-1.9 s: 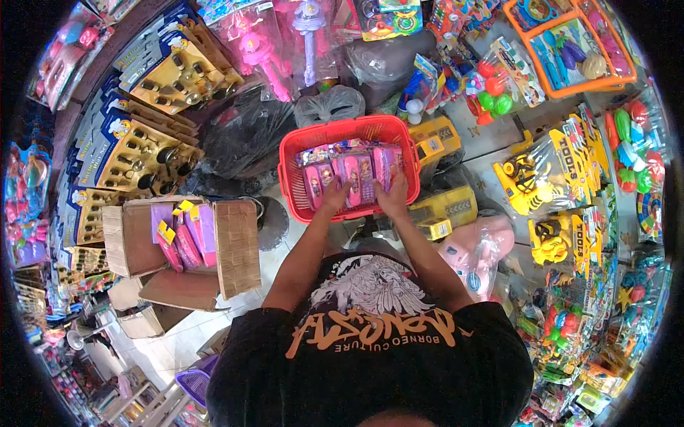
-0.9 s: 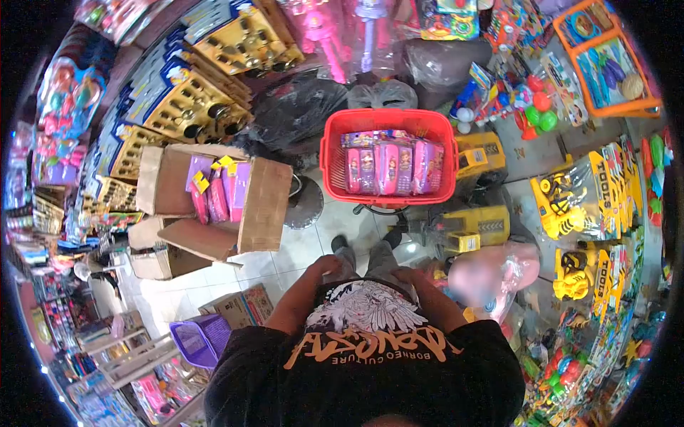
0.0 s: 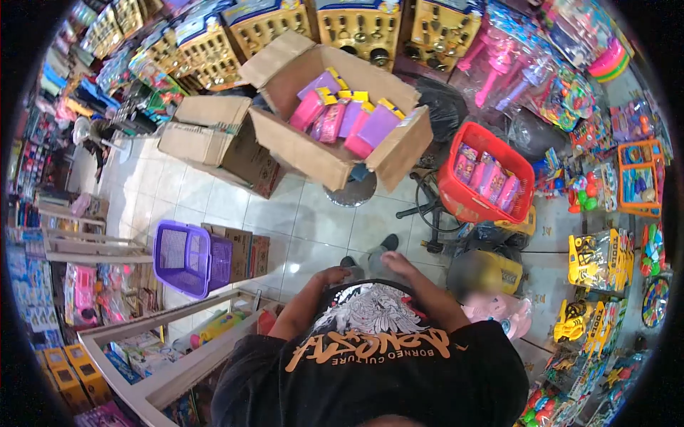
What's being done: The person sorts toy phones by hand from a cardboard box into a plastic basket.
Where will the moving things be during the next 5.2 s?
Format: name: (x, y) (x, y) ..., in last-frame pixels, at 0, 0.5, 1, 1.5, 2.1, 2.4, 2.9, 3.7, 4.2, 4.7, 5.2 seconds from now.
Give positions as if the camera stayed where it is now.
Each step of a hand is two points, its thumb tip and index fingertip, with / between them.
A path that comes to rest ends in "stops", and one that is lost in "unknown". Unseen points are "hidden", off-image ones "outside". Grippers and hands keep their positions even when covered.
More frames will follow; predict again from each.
pink toy phone in plastic wrap: (308, 110) (308, 110) (308, 110) (311, 109) (311, 78) (287, 80) (277, 91) (287, 95) (307, 117) (331, 169) (418, 196)
pink toy phone in plastic wrap: (328, 122) (328, 122) (328, 122) (328, 122) (328, 122) (328, 122) (326, 122) (346, 97) (331, 118) (353, 176) (437, 210)
left hand: (350, 274)/(348, 276) (327, 264)/(328, 264) (263, 109)/(264, 106) (306, 121)/(308, 115) (309, 98)/(305, 81) (289, 84)/(295, 84) (267, 90)/(278, 93) (265, 90)/(281, 90) (309, 122)/(312, 113) (337, 188)/(341, 160) (425, 208)/(430, 184)
right hand: (382, 258)/(381, 259) (346, 232)/(341, 230) (324, 101)/(323, 105) (318, 112)/(328, 113) (304, 76)/(317, 75) (327, 72)/(338, 78) (331, 124)/(346, 128) (367, 105)/(360, 106) (358, 124)/(350, 121) (374, 191)/(378, 179) (446, 226)/(467, 210)

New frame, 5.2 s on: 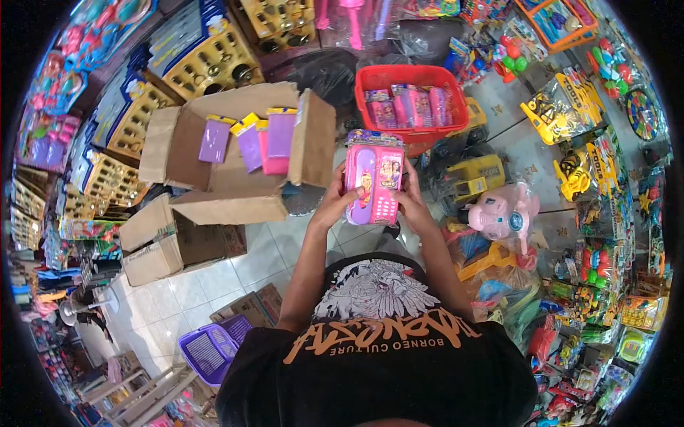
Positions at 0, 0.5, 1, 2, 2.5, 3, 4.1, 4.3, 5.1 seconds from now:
pink toy phone in plastic wrap: (375, 184) (440, 156) (414, 121) (384, 110) stops
left hand: (363, 189)/(355, 161) (435, 154)/(420, 136) (409, 123)/(393, 109) (375, 108)/(377, 114) (379, 106)/(366, 108) (381, 104)/(364, 99) (380, 229)/(375, 230) (365, 237)/(360, 237) (301, 276)/(300, 277)
right hand: (394, 190)/(405, 158) (460, 159)/(451, 155) (432, 119)/(427, 118) (393, 107)/(398, 102) (394, 107)/(398, 101) (406, 117)/(416, 101) (423, 223)/(418, 224) (423, 224)/(421, 227) (356, 240)/(359, 238)

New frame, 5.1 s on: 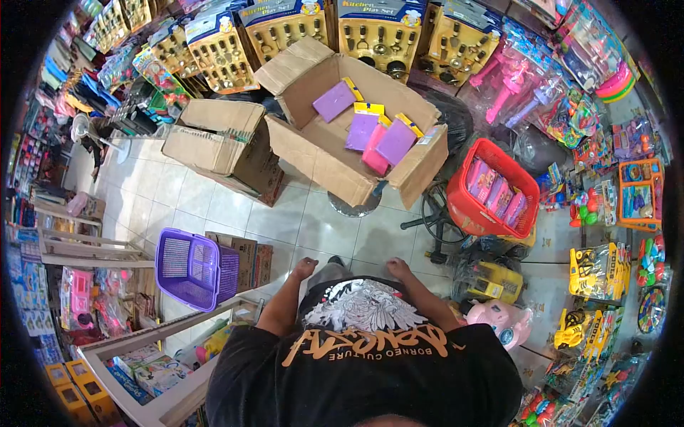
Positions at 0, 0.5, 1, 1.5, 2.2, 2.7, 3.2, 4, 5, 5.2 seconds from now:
purple toy phone in plastic wrap: (395, 142) (395, 142) (396, 142) (393, 138) (360, 89) (342, 97) (320, 95) (344, 119) (473, 239) (478, 243)
pink toy phone in plastic wrap: (375, 152) (375, 152) (375, 152) (375, 152) (375, 152) (375, 152) (378, 146) (390, 130) (484, 263) (488, 263)
left hand: (319, 260)/(315, 260) (321, 235)/(327, 239) (386, 118)/(386, 120) (387, 135)/(381, 132) (358, 93)/(350, 86) (333, 90)/(344, 97) (305, 84)/(323, 88) (326, 101)/(346, 108) (480, 244)/(479, 237) (486, 248)/(485, 240)
right hand: (385, 265)/(387, 264) (389, 212)/(383, 213) (394, 133)/(398, 133) (399, 138)/(402, 142) (366, 104)/(376, 94) (374, 127)/(384, 130) (367, 144)/(397, 144) (416, 138)/(402, 127) (496, 277)/(499, 268) (499, 279)/(500, 271)

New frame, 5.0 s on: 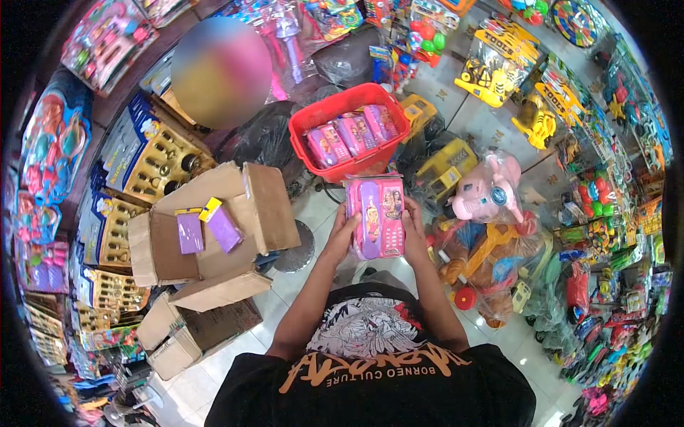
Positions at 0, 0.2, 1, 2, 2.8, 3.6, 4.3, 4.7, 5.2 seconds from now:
purple toy phone in plastic wrap: (351, 213) (362, 205) hidden hidden hidden hidden hidden hidden hidden
pink toy phone in plastic wrap: (379, 218) (388, 208) (384, 125) (384, 116) stops
left hand: (358, 212)/(357, 201) (369, 203)/(368, 192) (371, 119)/(366, 119) (375, 119)/(360, 119) (370, 120)/(360, 122) (374, 120)/(363, 119) (377, 228)/(369, 233) (339, 260)/(339, 265) (332, 313)/(337, 308)
right hand: (404, 211)/(401, 199) (414, 204)/(409, 193) (399, 122)/(398, 114) (399, 114)/(399, 101) (399, 118)/(398, 106) (401, 116)/(402, 107) (409, 217)/(408, 217) (395, 229)/(395, 232) (350, 254)/(352, 250)

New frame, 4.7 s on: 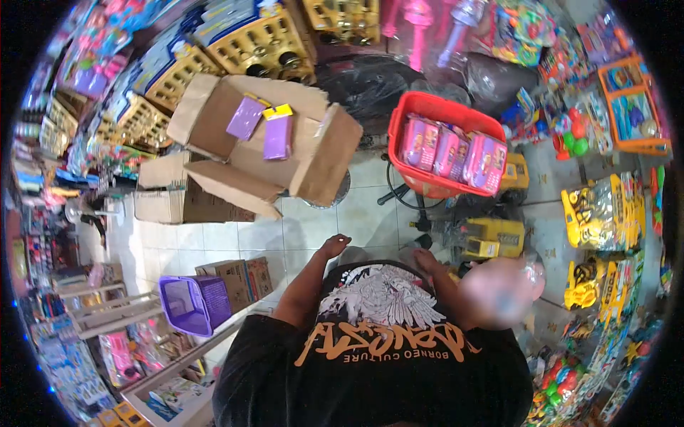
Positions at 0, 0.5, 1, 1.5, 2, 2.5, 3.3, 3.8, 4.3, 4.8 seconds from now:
purple toy phone in plastic wrap: (246, 118) (246, 118) (246, 118) (245, 117) (259, 114) (259, 115) (248, 121) (300, 151) (367, 201) (408, 182)
purple toy phone in plastic wrap: (278, 137) (278, 137) (278, 137) (277, 137) (277, 133) (281, 132) (259, 126) (353, 191) (422, 255) (439, 209)
left hand: (350, 238)/(347, 240) (309, 273)/(315, 271) (236, 232)/(243, 225) (228, 132)/(225, 124) (247, 130)/(246, 109) (248, 126)/(247, 107) (220, 135)/(238, 117) (260, 147)/(293, 142) (348, 184)/(369, 193) (399, 165)/(406, 162)
right hand: (412, 252)/(411, 253) (362, 242)/(366, 239) (269, 187)/(271, 195) (273, 133)/(286, 117) (261, 149)/(281, 125) (260, 151)/(286, 127) (276, 140)/(259, 115) (377, 219)/(360, 177) (430, 281)/(426, 259) (458, 222)/(451, 211)

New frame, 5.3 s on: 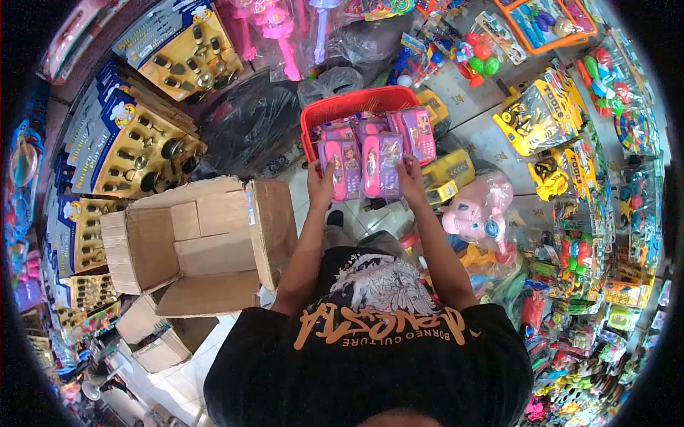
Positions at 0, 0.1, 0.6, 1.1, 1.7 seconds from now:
purple toy phone in plastic wrap: (340, 169) (338, 163) (340, 155) (344, 153) (345, 153)
purple toy phone in plastic wrap: (383, 165) (382, 157) (376, 144) stops
left hand: (332, 161)/(324, 162) (328, 157)/(320, 157) (328, 148)/(325, 147) (334, 147)/(322, 145) (314, 151)/(307, 150)
right hand: (397, 162)/(399, 155) (397, 157)/(401, 150) (391, 139)/(393, 126) (382, 157)/(379, 135) (443, 114)/(441, 109)

